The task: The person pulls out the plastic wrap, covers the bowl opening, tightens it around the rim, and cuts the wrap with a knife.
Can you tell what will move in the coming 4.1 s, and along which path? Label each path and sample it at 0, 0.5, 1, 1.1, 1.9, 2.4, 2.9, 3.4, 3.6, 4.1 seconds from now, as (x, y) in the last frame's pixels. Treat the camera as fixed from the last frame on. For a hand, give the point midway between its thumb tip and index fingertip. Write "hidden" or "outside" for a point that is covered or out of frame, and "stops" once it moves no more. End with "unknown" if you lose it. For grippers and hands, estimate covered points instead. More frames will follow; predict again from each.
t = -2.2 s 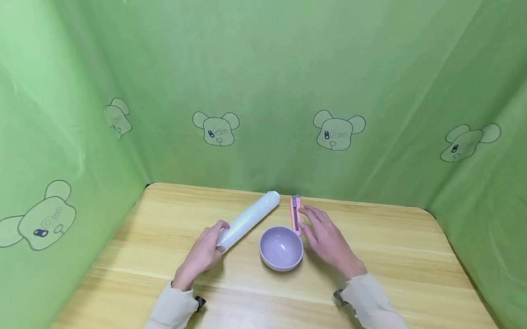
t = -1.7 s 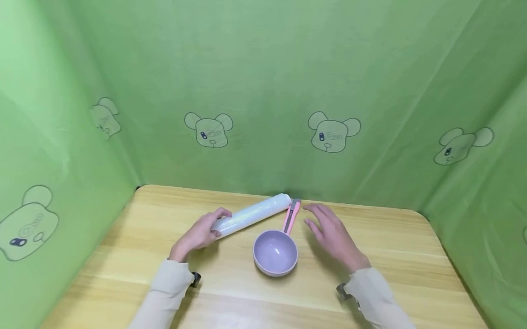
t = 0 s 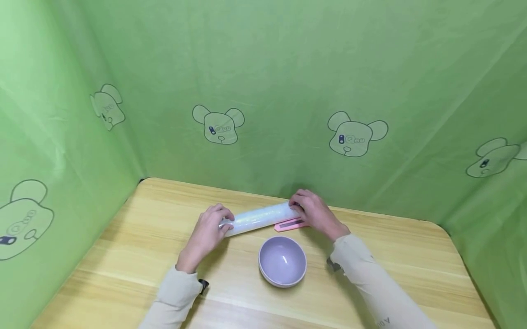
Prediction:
roll of plastic wrap: (260, 218) (260, 218) (259, 220) (258, 221) (261, 222) (260, 224) (263, 226) (268, 226) (270, 225) (272, 225)
left hand: (247, 223) (244, 222) (242, 215) (243, 213) (247, 206) (242, 211) (244, 206) (247, 200) (248, 195) (248, 186)
right hand: (303, 207) (304, 206) (303, 204) (303, 205) (309, 200) (313, 208) (315, 203) (321, 200) (323, 196) (326, 188)

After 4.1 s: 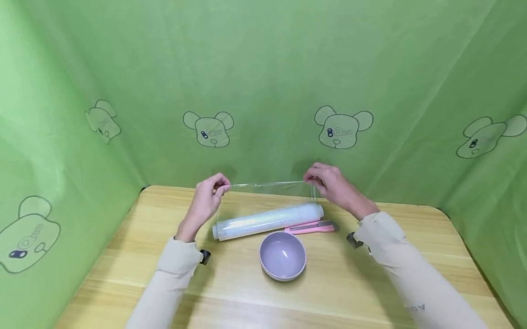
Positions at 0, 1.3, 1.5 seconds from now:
left hand: (243, 186) (237, 178) (236, 173)
right hand: (319, 182) (320, 168) (319, 165)

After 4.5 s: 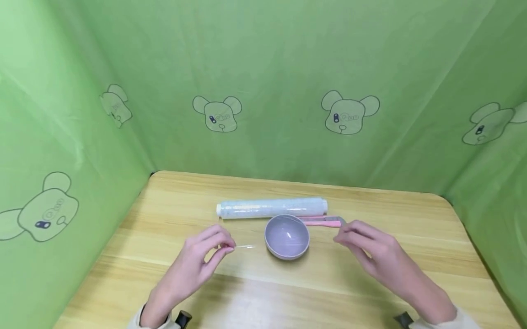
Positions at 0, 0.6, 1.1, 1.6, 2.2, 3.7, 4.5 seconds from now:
left hand: (248, 247) (253, 269) (253, 282) (255, 282) (260, 256) (303, 236) (298, 232)
right hand: (350, 239) (349, 261) (341, 273) (337, 277) (330, 275) (330, 263) (313, 250)

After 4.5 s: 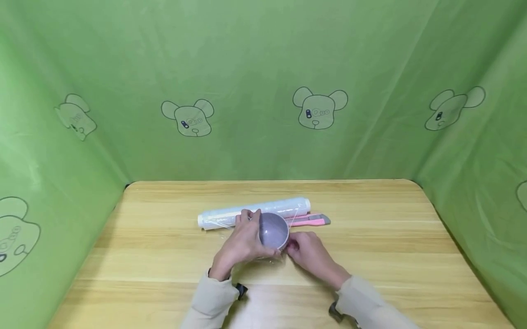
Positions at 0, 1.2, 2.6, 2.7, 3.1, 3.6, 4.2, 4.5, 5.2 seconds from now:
left hand: (282, 230) (283, 230) (236, 259) (237, 265) (242, 270) (244, 256) (261, 244) (264, 242) (267, 249)
right hand: (298, 246) (303, 228) (284, 234) stops

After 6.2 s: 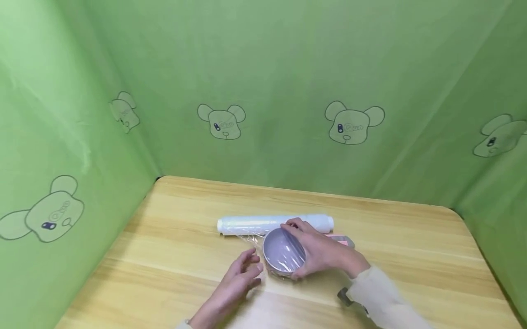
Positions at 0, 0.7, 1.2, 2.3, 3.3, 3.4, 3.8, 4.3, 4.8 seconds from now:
roll of plastic wrap: (275, 224) (276, 225) (277, 224) (303, 223) (314, 225) stops
purple bowl: (285, 251) (288, 252) (288, 253) (279, 249) (274, 249) (272, 249) (266, 246) (265, 245) (261, 245)
left hand: (274, 256) (301, 247) (298, 249) (291, 247) (286, 251) (284, 250) (277, 247) (276, 246) (273, 245)
right hand: (299, 248) (332, 219) (331, 225) (348, 247) (354, 258) (353, 259) (351, 259) (356, 270) (354, 265)

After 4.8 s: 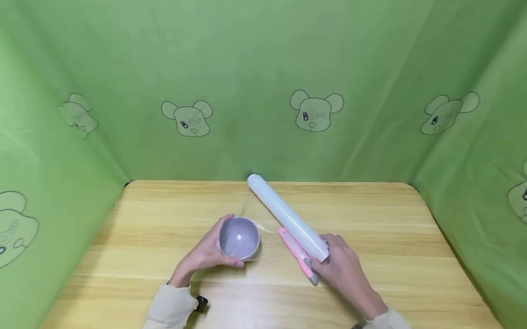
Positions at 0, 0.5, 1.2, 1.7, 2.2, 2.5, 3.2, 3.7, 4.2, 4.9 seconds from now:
roll of plastic wrap: (287, 216) (309, 221) (305, 218) stops
purple bowl: (240, 239) (250, 232) stops
pink utility knife: (298, 256) (298, 256) (298, 256) (296, 249) (299, 260) (301, 269) (313, 295) (313, 239) (311, 221) (298, 194)
left hand: (251, 237) (262, 230) (259, 227) (258, 214) (259, 215) (260, 217) (259, 215) (259, 211) (260, 211) (272, 196)
right hand: (328, 246) (344, 259) (341, 264) (312, 265) (313, 274) (311, 277) (323, 293) (323, 240) (321, 220) (307, 195)

